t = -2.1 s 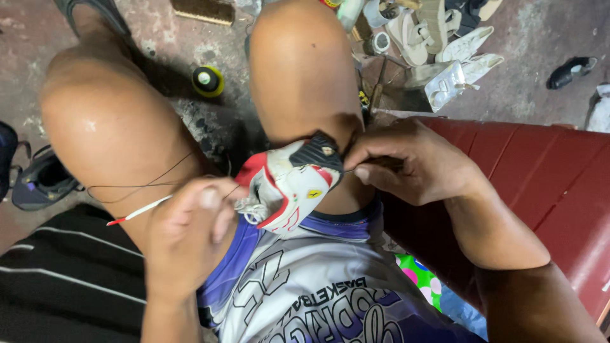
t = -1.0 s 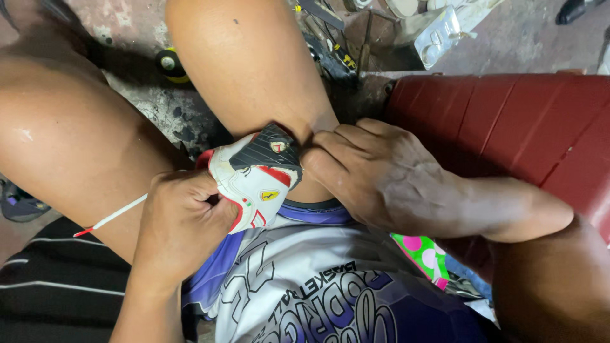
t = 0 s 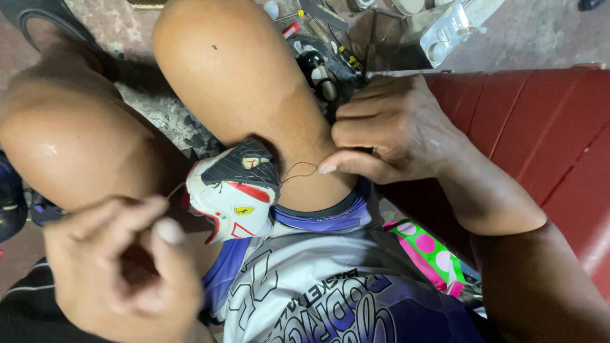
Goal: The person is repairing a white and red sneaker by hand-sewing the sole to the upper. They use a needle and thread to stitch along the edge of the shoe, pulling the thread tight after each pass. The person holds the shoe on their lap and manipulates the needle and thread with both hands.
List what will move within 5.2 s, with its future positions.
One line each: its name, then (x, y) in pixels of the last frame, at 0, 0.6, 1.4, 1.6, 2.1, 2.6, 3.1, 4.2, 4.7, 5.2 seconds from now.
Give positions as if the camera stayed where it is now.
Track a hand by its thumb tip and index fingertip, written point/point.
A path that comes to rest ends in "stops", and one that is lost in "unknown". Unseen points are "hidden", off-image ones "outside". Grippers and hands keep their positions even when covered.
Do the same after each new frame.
stitching awl with wooden handle: (341, 155) (331, 188) (316, 184) (303, 194) (291, 193) (344, 180) (307, 184) (329, 165) (317, 191) hidden
black sewing thread: (299, 171) (305, 181) (188, 198) (176, 194) (193, 196) (203, 187) (213, 178) (264, 184) (265, 190) (286, 188)
left hand: (191, 208)/(174, 197) (296, 195)/(292, 184) (157, 205)/(129, 157) (136, 202)/(114, 165) (150, 205)/(142, 174) (237, 191)/(223, 151) (202, 181)/(162, 130) (235, 191)/(208, 133) (294, 208)/(252, 125) (304, 210)/(240, 120)
right hand: (321, 173)/(368, 145) (325, 244)/(316, 185) (277, 184)/(282, 175) (267, 186)/(270, 170) (259, 190)/(266, 178) (325, 201)/(325, 190) (270, 180)/(266, 157) (296, 193)/(295, 193) (276, 204)/(283, 180) unknown

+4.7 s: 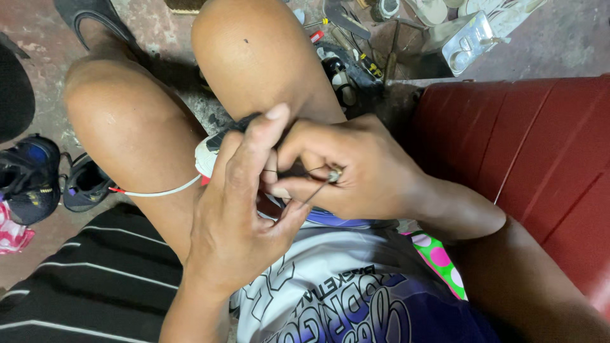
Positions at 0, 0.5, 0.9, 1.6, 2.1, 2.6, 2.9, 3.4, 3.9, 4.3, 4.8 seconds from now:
white and red sneaker: (221, 152) (221, 152) (221, 152) (257, 179) (259, 180) (242, 190) (246, 182) (260, 170) (260, 164) (265, 167) (254, 164)
stitching awl with wooden handle: (330, 178) hidden hidden (314, 155) (322, 150) (316, 156) (324, 148) (319, 152) (328, 144) (332, 141) (342, 155)
black sewing thread: (281, 173) (300, 170) (308, 165) (331, 172) (341, 171) (181, 189) (153, 183) (341, 114) (149, 191) (146, 187) (142, 184)
left hand: (307, 194)/(272, 109) (317, 195)/(263, 103) (309, 194)/(266, 113) (239, 188)/(240, 174) (231, 193)/(208, 200) (42, 234)/(49, 260) (184, 215)/(173, 216) (240, 179)/(244, 163) (24, 204)/(36, 223) (250, 184)/(248, 162) (232, 168)/(252, 145)

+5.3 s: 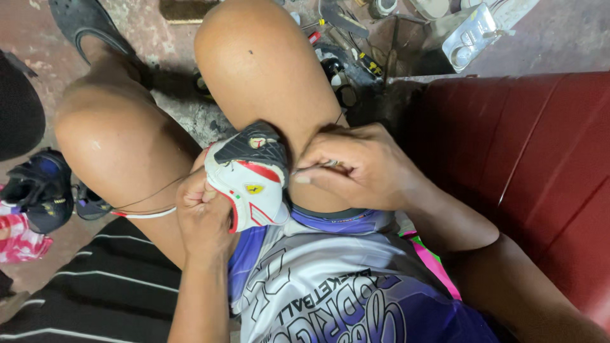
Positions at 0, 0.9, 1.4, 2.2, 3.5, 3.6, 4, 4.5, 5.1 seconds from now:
white and red sneaker: (248, 176) (238, 181) (223, 182) (222, 179) (237, 171) (238, 172) (237, 173) (248, 177) (250, 167)
stitching awl with wooden handle: (326, 166) (263, 213) (340, 116) (260, 179) (278, 179) (277, 180) (292, 174) (310, 166) (337, 151)
black sewing thread: (152, 195) (160, 208) (297, 132) (150, 210) (150, 210) (150, 210) (150, 210) (185, 221) (124, 249)
left hand: (234, 185)/(240, 176) (251, 193)/(257, 180) (213, 176)/(231, 158) (204, 178)/(229, 157) (267, 199)/(255, 168) (267, 199)/(257, 173) (270, 199)/(259, 178) (123, 247)/(143, 249) (226, 218)/(215, 210)
right hand: (304, 180)/(306, 166) (247, 201)/(267, 200) (335, 97)/(315, 90) (292, 180)/(263, 168) (298, 184)/(282, 173) (294, 184)/(281, 174) (283, 178)/(286, 173) (310, 173)/(306, 166) (313, 157)/(314, 150)

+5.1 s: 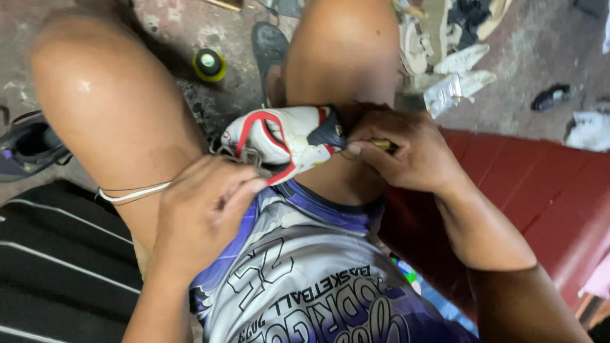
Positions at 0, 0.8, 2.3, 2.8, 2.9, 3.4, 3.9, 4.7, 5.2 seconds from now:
stitching awl with wooden handle: (379, 145) (333, 158) (359, 130) (376, 151) (375, 156) (335, 177) (388, 179) (378, 175) (371, 172)
black sewing thread: (133, 189) (329, 116) (326, 112) (328, 160) (329, 164) (332, 117) (352, 180) (336, 152) (337, 172)
left hand: (262, 183)/(250, 171) (278, 168)/(284, 160) (264, 158)/(273, 155) (205, 166)/(208, 148) (263, 183)/(257, 166) (293, 174)/(286, 163) (317, 192)/(323, 133) (335, 209)/(301, 118) (222, 180)/(226, 148)
right hand: (354, 145)/(356, 140) (344, 162)/(336, 155) (335, 156)/(385, 132) (351, 168)/(394, 151) (347, 173)/(389, 155) (315, 198)/(330, 163) (370, 196)/(370, 195) (447, 73)/(451, 62) (347, 196)/(334, 150)

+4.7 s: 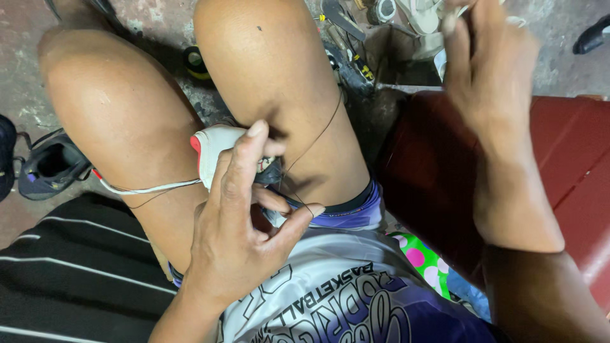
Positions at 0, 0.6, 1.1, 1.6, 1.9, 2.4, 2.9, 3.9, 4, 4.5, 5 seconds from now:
white and red sneaker: (229, 160) (229, 160) (253, 151) (273, 129) (274, 137) (267, 139) (274, 136) (256, 136) (254, 141) (258, 146) (259, 147)
stitching awl with wooden handle: (357, 167) (352, 164) (334, 143) (380, 125) (359, 134) (341, 146) (342, 137) (333, 140) (329, 147) (320, 157) (317, 172)
black sewing thread: (310, 148) (310, 169) (171, 182) (354, 133) (341, 136) (169, 179) (142, 185) (142, 175) (141, 177) (135, 178) (147, 170)
left hand: (313, 209)/(251, 122) (189, 193)/(181, 163) (184, 188)/(178, 193) (278, 158)/(275, 153) (218, 164)/(226, 162) (111, 184)/(90, 214) (88, 166)/(94, 161) (257, 153)/(257, 136) (255, 152)/(251, 131) (239, 173)/(248, 133) (241, 169)/(253, 131)
right hand: (433, 38)/(436, 25) (326, 193)/(310, 145) (292, 173)/(289, 114) (328, 157)/(340, 93) (311, 164)/(315, 103) (293, 169)/(299, 112) (297, 166)/(299, 104) (303, 180)/(325, 93) (303, 177)/(312, 105) (342, 162)/(333, 158) (347, 167)/(329, 170)

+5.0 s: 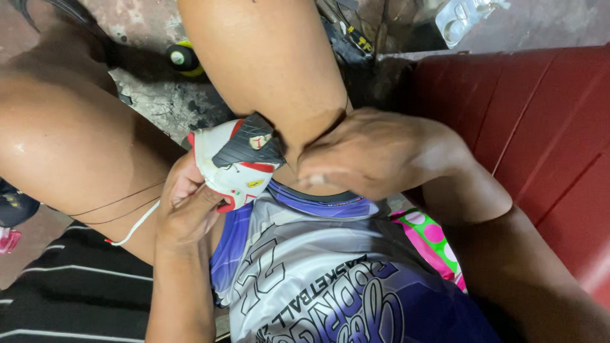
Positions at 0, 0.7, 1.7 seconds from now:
white and red sneaker: (236, 160) (233, 164) (215, 169)
stitching awl with wooden handle: (300, 179) (329, 114) (415, 105)
black sewing thread: (119, 207) (122, 205) (287, 140)
left hand: (224, 183)/(235, 138) (242, 181)/(247, 167) (190, 183)/(221, 144)
right hand: (333, 170)/(314, 174) (320, 134)/(329, 161) (367, 92)/(371, 69)

